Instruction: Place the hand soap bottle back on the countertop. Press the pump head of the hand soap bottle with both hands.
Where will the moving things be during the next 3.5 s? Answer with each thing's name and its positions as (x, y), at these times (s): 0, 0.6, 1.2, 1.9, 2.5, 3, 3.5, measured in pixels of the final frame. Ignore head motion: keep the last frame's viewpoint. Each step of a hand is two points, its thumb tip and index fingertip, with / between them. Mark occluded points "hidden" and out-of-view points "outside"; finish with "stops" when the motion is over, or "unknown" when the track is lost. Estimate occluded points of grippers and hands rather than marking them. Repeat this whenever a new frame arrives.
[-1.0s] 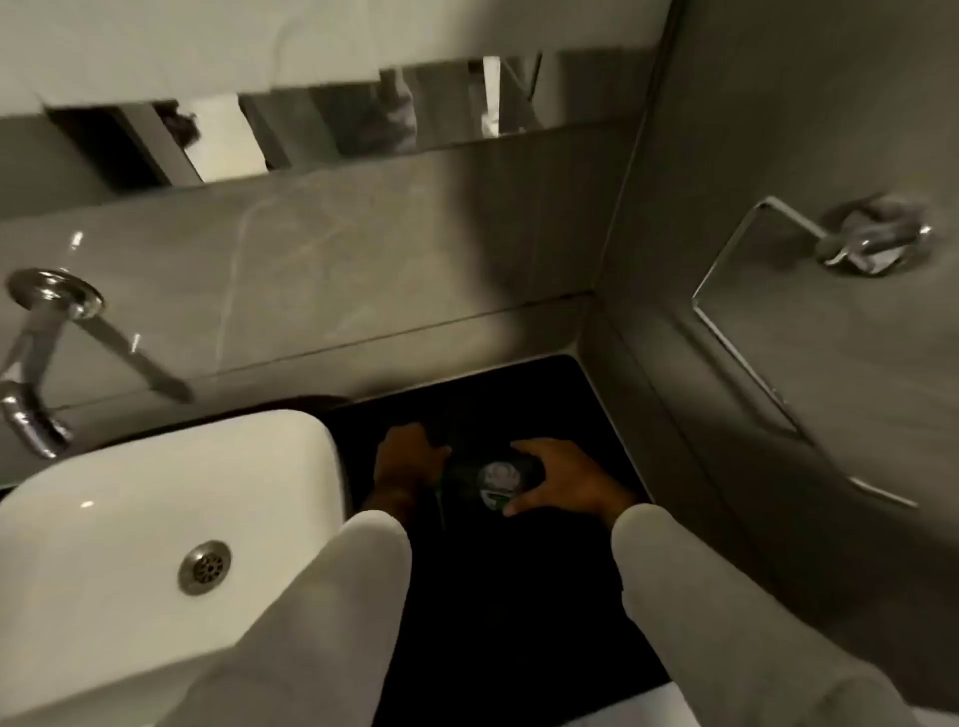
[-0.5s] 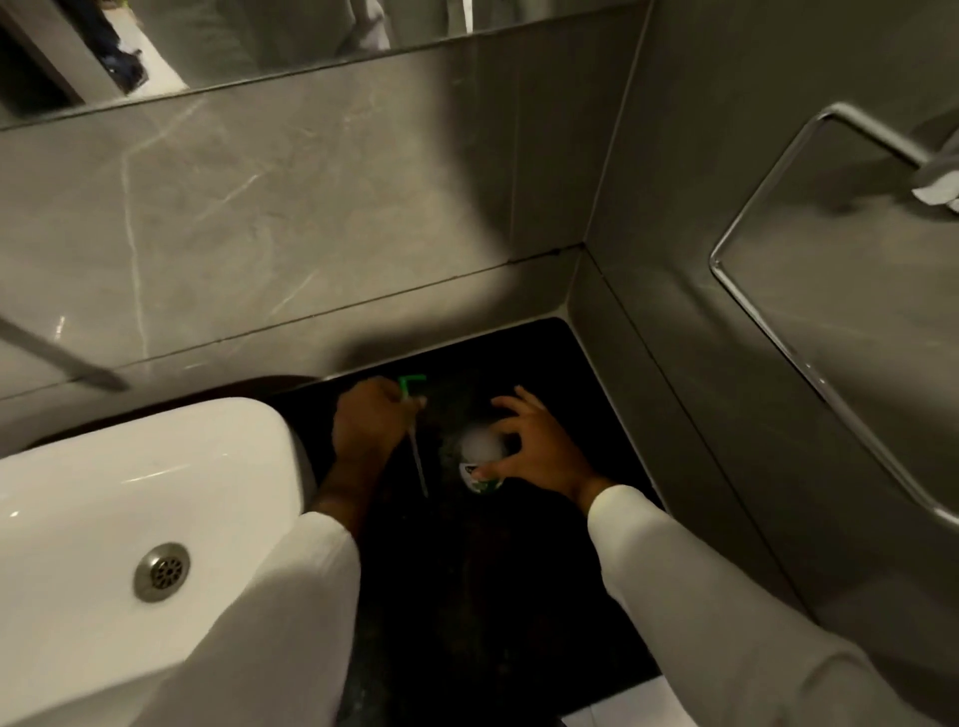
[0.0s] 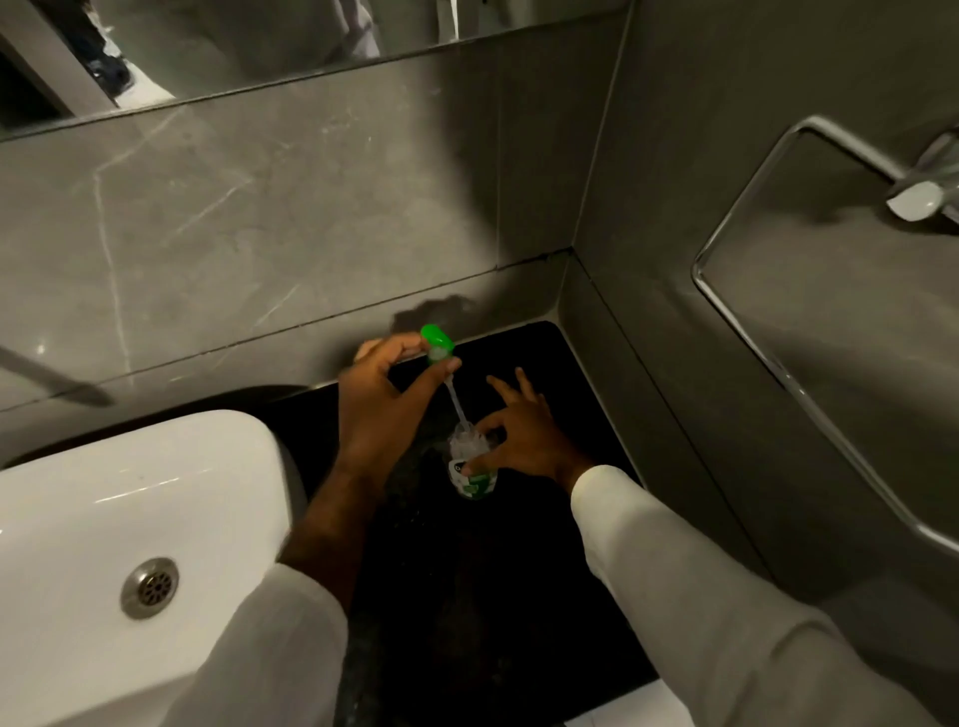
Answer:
green pump head with tube: (439, 349) (463, 421) (477, 419) (468, 422) (464, 422) (466, 430) (468, 445)
left hand: (448, 365)/(430, 345) (486, 438)/(479, 404) (469, 451)/(456, 402) (477, 453)/(456, 405) (482, 451)/(467, 424) (483, 461)/(476, 422) (471, 424)/(451, 425)

